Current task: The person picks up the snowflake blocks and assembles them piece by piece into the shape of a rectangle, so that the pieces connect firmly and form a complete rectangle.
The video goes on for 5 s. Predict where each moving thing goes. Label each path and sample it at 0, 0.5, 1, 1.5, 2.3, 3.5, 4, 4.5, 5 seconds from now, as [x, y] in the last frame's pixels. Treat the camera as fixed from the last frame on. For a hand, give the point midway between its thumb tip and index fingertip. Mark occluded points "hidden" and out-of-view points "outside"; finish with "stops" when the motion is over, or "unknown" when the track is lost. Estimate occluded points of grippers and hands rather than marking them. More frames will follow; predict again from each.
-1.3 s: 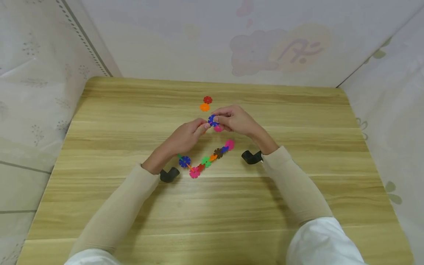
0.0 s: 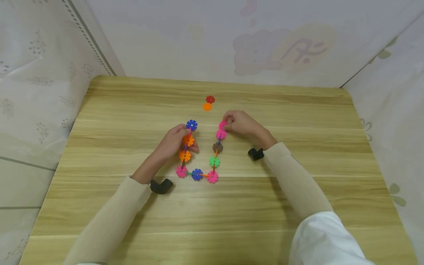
multicolored snowflake block frame: [197, 174] [202, 175] [203, 177] [205, 177] [212, 178] stops
blue snowflake block: [192, 125] [185, 127] [186, 129] [187, 129] [190, 130] [191, 130] [192, 134] [193, 135] hidden
pink snowflake block: [223, 124] [222, 118] [208, 126] [198, 128] [197, 131] stops
left hand: [185, 133] [181, 134] [182, 131] [184, 131] [188, 132] [190, 129] stops
right hand: [219, 126] [218, 122] [203, 128] [193, 130] [191, 132] [205, 101] [205, 96] [205, 102] [203, 102]

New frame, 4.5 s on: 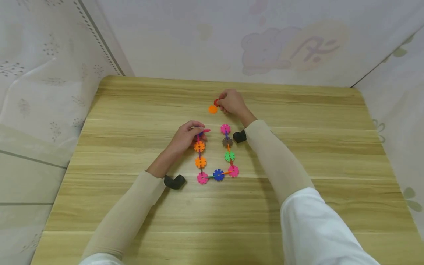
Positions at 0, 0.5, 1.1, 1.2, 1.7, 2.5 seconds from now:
red snowflake block: [217, 102] [217, 101] [222, 102] [223, 102] [227, 109] [219, 128]
right hand: [212, 101] [210, 101] [217, 108] [218, 108] [224, 110] [216, 127]

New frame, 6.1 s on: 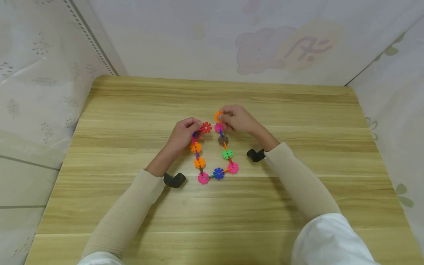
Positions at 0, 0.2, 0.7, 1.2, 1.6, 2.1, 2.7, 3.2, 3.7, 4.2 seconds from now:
orange snowflake block: [219, 116] [219, 120] [217, 124] [217, 125] [216, 126] [216, 122] [216, 125] stops
right hand: [214, 119] [213, 123] [213, 128] [212, 130] [212, 130] [214, 123] [214, 124] [220, 123] stops

